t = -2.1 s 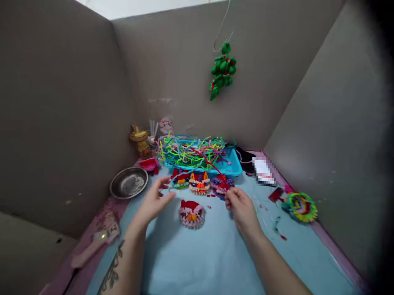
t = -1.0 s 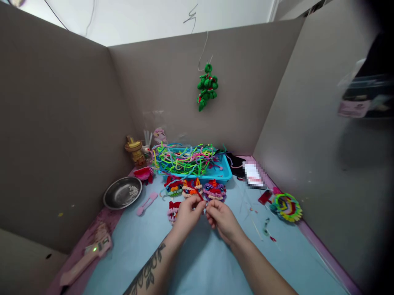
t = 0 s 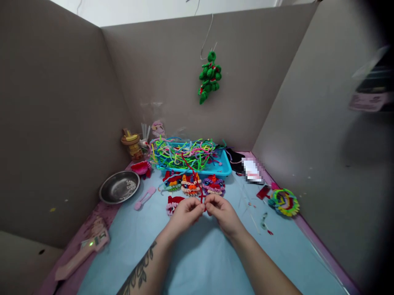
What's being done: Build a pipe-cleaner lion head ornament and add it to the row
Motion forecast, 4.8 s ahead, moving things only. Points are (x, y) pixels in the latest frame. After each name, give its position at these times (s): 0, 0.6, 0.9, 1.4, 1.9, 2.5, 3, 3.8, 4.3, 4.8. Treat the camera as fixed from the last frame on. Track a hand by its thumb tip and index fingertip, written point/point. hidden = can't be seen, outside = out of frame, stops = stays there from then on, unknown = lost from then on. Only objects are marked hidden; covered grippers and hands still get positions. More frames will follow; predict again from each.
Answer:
red pipe cleaner: (200, 185) (203, 188) (219, 189) (220, 187) (219, 184) (206, 181) (208, 182) (182, 191) (187, 189) (196, 186)
left hand: (205, 206)/(202, 214) (209, 212)/(203, 220) (208, 209)/(203, 218) (206, 208)/(208, 212) (205, 208)/(206, 213) (204, 203)/(198, 198) (204, 204)/(202, 197) (200, 199)/(199, 204) (199, 199)/(198, 206) (203, 205)/(202, 213)

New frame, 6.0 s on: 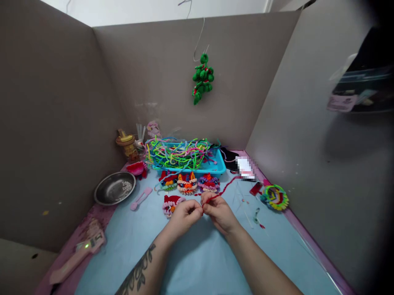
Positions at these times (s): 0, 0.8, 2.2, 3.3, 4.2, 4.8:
red pipe cleaner: (221, 193) (194, 184) (184, 190) (188, 194) (193, 198) (195, 196)
left hand: (202, 210)/(200, 217) (195, 200)/(197, 204) (195, 198)/(193, 204) (196, 199)/(194, 207) (203, 209)/(198, 218) (200, 205)/(198, 212)

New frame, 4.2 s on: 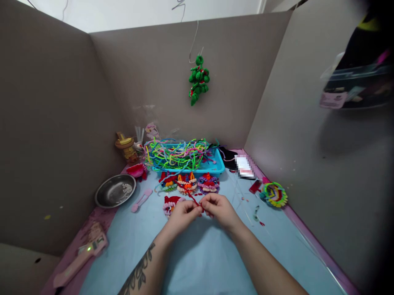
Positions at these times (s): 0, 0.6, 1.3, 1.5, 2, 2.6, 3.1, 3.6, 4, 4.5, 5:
red pipe cleaner: (193, 198) (195, 196) (202, 196) (202, 195) (210, 190) (202, 187) (214, 195) stops
left hand: (203, 209)/(198, 217) (199, 204)/(198, 211) (199, 205)/(197, 208) (200, 204)/(200, 205) (203, 205)/(201, 207) (201, 205)/(198, 210) (200, 205)/(197, 210) stops
right hand: (201, 202)/(201, 205) (201, 203)/(204, 208) (197, 207)/(200, 212) (196, 208)/(199, 212) (202, 198)/(207, 203) (202, 201)/(201, 197) (203, 199)/(203, 200) stops

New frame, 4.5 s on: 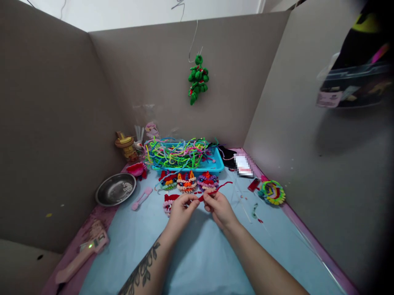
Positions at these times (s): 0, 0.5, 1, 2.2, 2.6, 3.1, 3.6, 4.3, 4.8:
red pipe cleaner: (213, 193) (212, 192) (213, 191) (206, 205) (207, 208) (211, 203) (209, 196) stops
left hand: (197, 201)/(198, 202) (197, 201)/(198, 205) (202, 204)/(199, 199) (193, 197)/(190, 198) (195, 198)/(193, 197) (196, 198)/(196, 196) (199, 205)/(200, 209) stops
right hand: (203, 194)/(206, 197) (202, 195)/(205, 197) (200, 199)/(203, 201) (196, 206)/(195, 204) (196, 206)/(195, 206) (200, 201)/(201, 201) (204, 203)/(204, 200) (202, 200)/(201, 197) (205, 197)/(203, 200)

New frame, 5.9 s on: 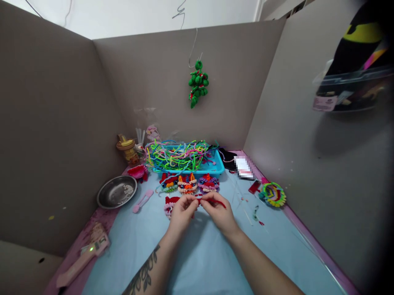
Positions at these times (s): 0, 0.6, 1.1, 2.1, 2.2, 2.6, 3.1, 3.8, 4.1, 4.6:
red pipe cleaner: (211, 202) (203, 202) (198, 201) (197, 205) (197, 205) (198, 201) (200, 206) (198, 202) stops
right hand: (202, 201)/(203, 201) (203, 202)/(200, 204) (203, 202)/(201, 205) (198, 208)/(194, 207) (198, 207)/(196, 207) (202, 201)/(201, 201) (202, 205)/(201, 206) (201, 206)/(197, 200) stops

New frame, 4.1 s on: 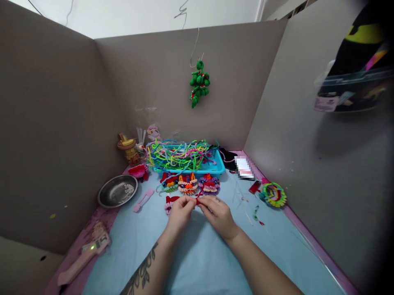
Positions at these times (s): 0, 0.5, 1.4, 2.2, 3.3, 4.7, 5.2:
right hand: (202, 205)/(196, 201) (203, 205)/(196, 202) (204, 198)/(203, 201) (202, 201)/(205, 206) (201, 202)/(204, 204) (206, 200)/(205, 204) (204, 206)/(203, 211)

